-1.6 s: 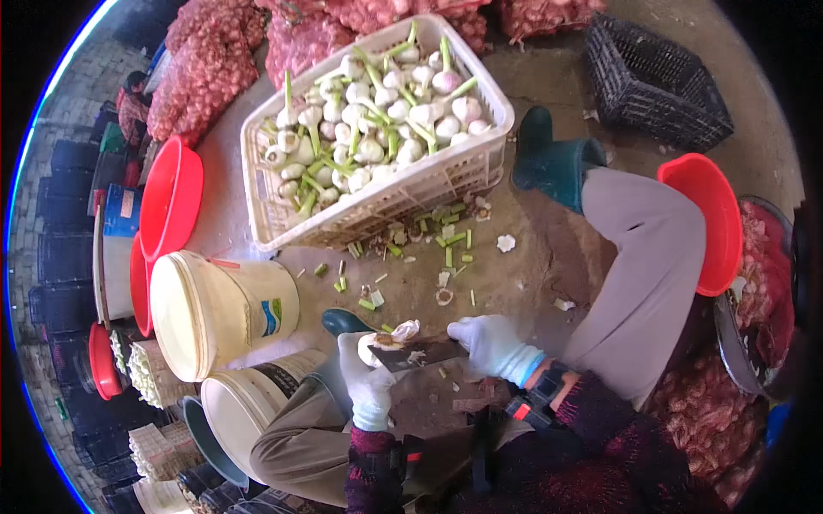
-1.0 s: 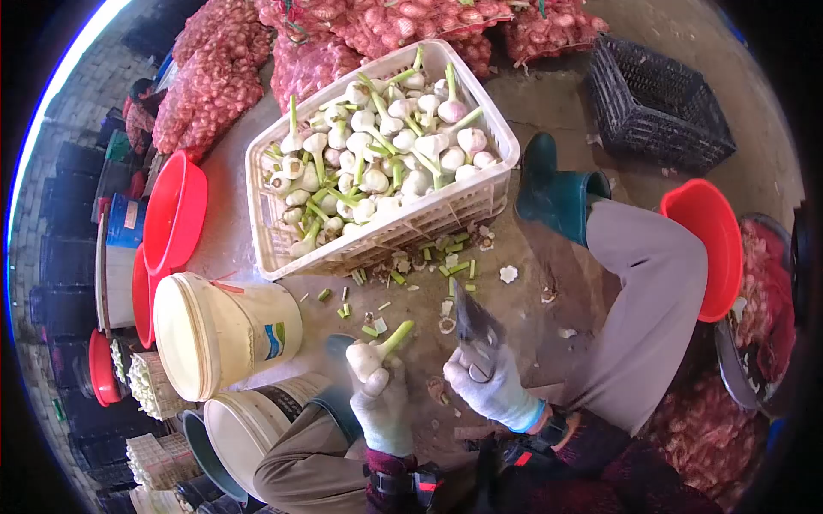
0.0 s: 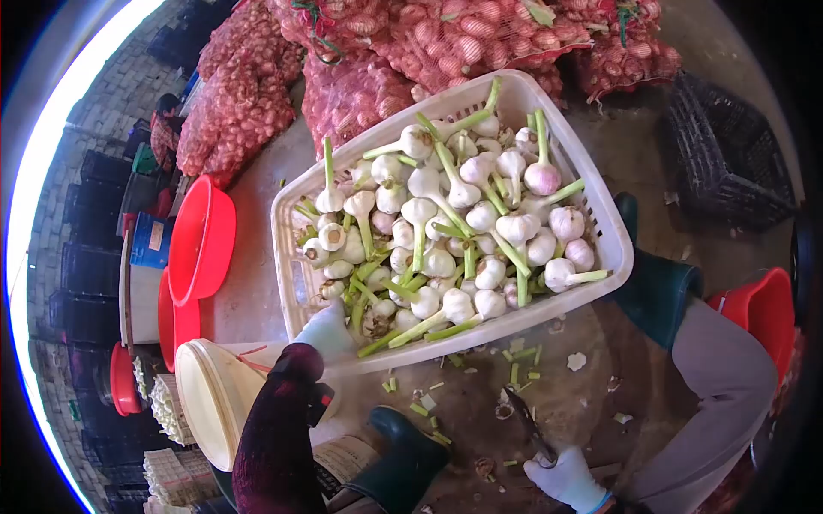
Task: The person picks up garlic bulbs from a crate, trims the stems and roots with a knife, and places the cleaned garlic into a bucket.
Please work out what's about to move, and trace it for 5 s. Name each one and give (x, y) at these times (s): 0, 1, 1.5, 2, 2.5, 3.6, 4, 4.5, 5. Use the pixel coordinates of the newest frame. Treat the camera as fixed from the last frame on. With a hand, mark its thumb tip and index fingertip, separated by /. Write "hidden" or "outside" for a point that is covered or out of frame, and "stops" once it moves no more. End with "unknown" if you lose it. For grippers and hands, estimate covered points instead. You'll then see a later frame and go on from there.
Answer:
dark-bladed cleaver knife: (530, 428) outside outside (511, 450) (489, 465) (537, 420) (478, 499) outside (489, 465)
garlic bulb with green stem: hidden outside (448, 512) outside (446, 511) hidden hidden hidden hidden
garlic bulb with green stem: hidden hidden hidden hidden hidden (420, 360) outside outside (444, 512)
left hand: (357, 340)/(339, 309) outside outside/(446, 496) outside outside/(445, 495) (402, 399)/(400, 364) outside/(479, 507) outside/(445, 508) outside/(437, 495)
right hand: (529, 464)/(540, 464) outside (530, 510)/(528, 504) (548, 470)/(549, 461) (503, 499)/(508, 496) (530, 473)/(535, 462) outside/(525, 507) outside (531, 481)/(531, 476)

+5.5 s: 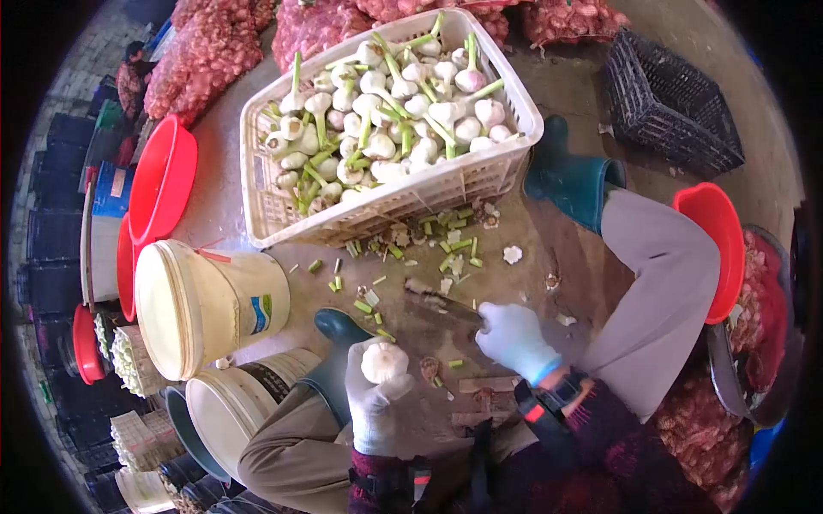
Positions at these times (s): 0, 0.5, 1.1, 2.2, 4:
dark-bladed cleaver knife: (447, 306) (430, 330) (461, 299) (431, 368) (456, 303)
garlic bulb with green stem: (383, 362) (361, 351) hidden hidden hidden
left hand: (406, 378)/(383, 339) (345, 369)/(352, 338) (333, 176)/(324, 158) (399, 355)/(374, 320) (203, 433)/(202, 400)
right hand: (481, 334)/(485, 328) (450, 366)/(455, 355) (469, 339)/(487, 339) (474, 370)/(485, 358) (467, 353)/(471, 348)

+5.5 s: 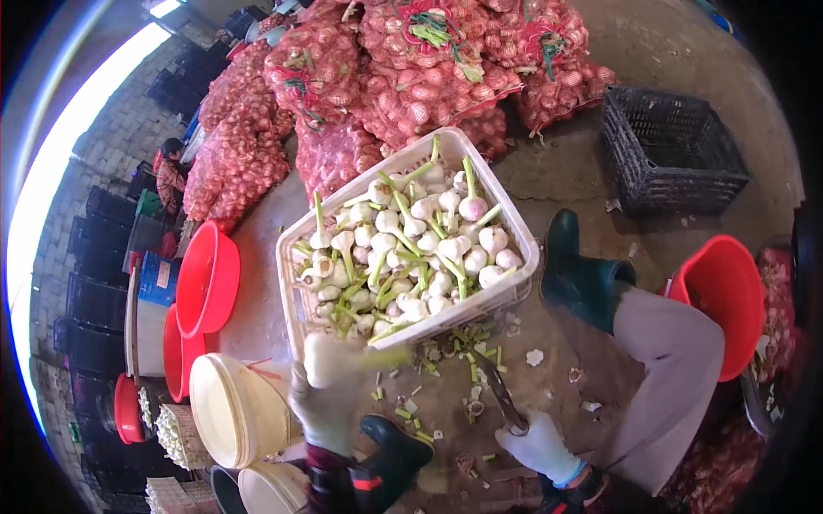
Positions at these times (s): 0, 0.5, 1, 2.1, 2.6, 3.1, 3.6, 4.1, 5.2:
dark-bladed cleaver knife: (499, 389) (443, 503) (449, 476) (474, 411) (484, 403) (474, 417) (444, 491) (457, 441) (466, 415)
garlic bulb with green stem: (329, 359) (411, 488) (416, 470) (218, 467) hidden hidden hidden hidden hidden
garlic bulb with green stem: hidden hidden hidden hidden hidden (429, 413) (410, 477) (410, 474) hidden
left hand: (291, 366)/(325, 338) (438, 504)/(404, 474) (436, 484)/(414, 465) (219, 466)/(221, 443) (382, 272)/(365, 258) (427, 459)/(421, 412) (427, 488)/(408, 463) (424, 483)/(413, 459) (253, 373)/(252, 351)
right hand: (501, 433)/(508, 429) (489, 500)/(495, 491) (487, 466)/(485, 461) (485, 452)/(489, 442) (486, 432)/(496, 430) (490, 443)/(497, 431) (495, 490)/(495, 483) (498, 453)/(498, 448) (476, 456)/(478, 445)

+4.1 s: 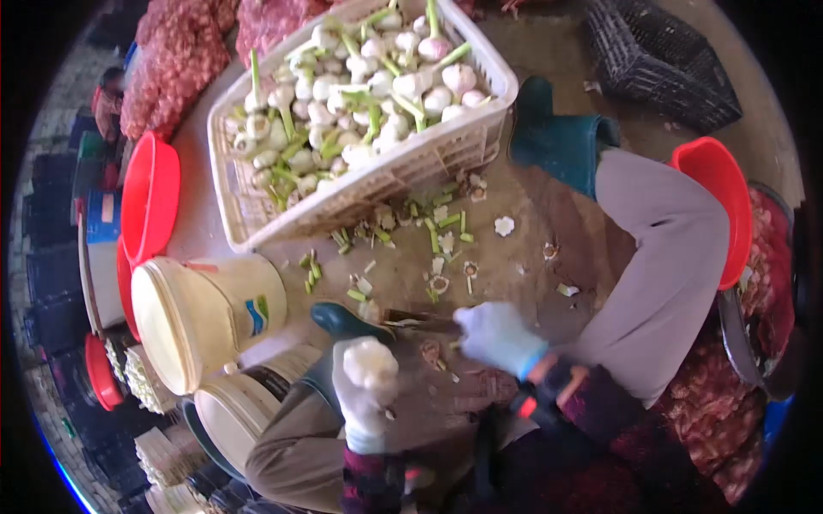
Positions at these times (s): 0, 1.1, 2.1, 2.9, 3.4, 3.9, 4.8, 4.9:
dark-bladed cleaver knife: (422, 321) (432, 285) (447, 291) (409, 371) (440, 303) (435, 280) (449, 273) (451, 284)
garlic bulb with green stem: hidden hidden (305, 275) (367, 359) (339, 351) (180, 386) hidden hidden
left hand: (388, 376)/(370, 343) (164, 249)/(167, 226) (325, 283)/(301, 247) (377, 361)/(364, 353) (376, 367)/(331, 320) (175, 399)/(181, 370) (242, 154)/(233, 143) (251, 154)/(240, 130)
right hand: (473, 335)/(472, 329) (448, 338)/(449, 324) (471, 322)/(479, 312) (459, 352)/(455, 347) (453, 341)/(463, 338) (454, 335)/(454, 322) (464, 312)/(477, 312) (466, 318)/(480, 316)

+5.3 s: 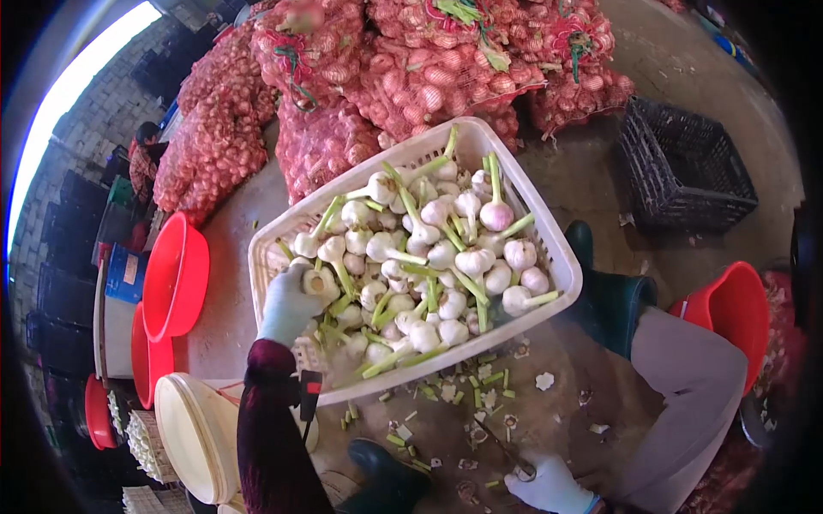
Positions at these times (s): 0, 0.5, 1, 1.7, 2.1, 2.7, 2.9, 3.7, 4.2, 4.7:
dark-bladed cleaver knife: (503, 447) outside outside (494, 494) (508, 444) (535, 209) (530, 143) (518, 142) (476, 110) (314, 63)
white plastic crate of garlic: (414, 266) (414, 266) (414, 266) (414, 266) (414, 266) (414, 266) (415, 270) (409, 294) (426, 315) (427, 264)
garlic bulb with green stem: (316, 284) outside outside outside outside hidden hidden hidden hidden hidden
left hand: (322, 298)/(315, 274) outside outside outside/(406, 511) outside (250, 382)/(245, 371) (272, 323)/(272, 323) (280, 323)/(280, 326) (324, 422)/(322, 419) (408, 452)/(409, 446)
right hand: (510, 478)/(523, 475) outside outside outside (508, 489)/(515, 490) (572, 218)/(585, 211) (533, 185)/(535, 191) (518, 181)/(523, 187) (478, 155)/(485, 143) (299, 88)/(327, 72)

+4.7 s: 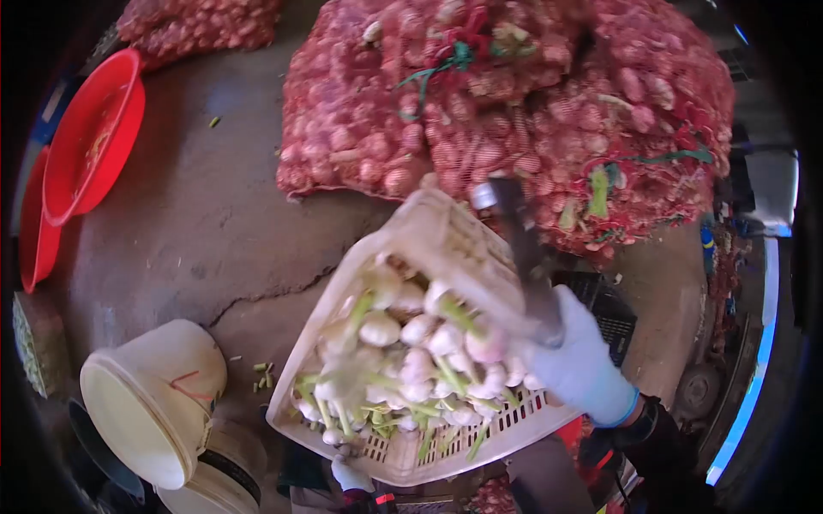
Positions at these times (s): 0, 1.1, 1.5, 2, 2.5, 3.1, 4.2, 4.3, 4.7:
dark-bladed cleaver knife: (525, 257) (504, 185) (505, 337) (495, 428) (485, 470) outside (454, 471) (447, 479) outside
white plastic crate of garlic: (418, 350) (427, 307) (418, 331) (405, 341) stops
garlic bulb with green stem: hidden hidden hidden hidden hidden hidden (389, 459) (400, 482) outside
left hand: (346, 451)/(346, 447) (361, 423)/(368, 414) (336, 449)/(332, 434) (322, 439)/(322, 432) (272, 511)/(268, 500) outside (393, 477)/(384, 455) (402, 497)/(396, 476) outside/(379, 508)
right hand: (513, 343)/(529, 312) (477, 248)/(510, 230) (554, 334)/(554, 306) (473, 461)/(477, 459) (464, 497)/(482, 479) outside (442, 493)/(441, 489) (440, 499)/(443, 495) (415, 512)/(416, 509)

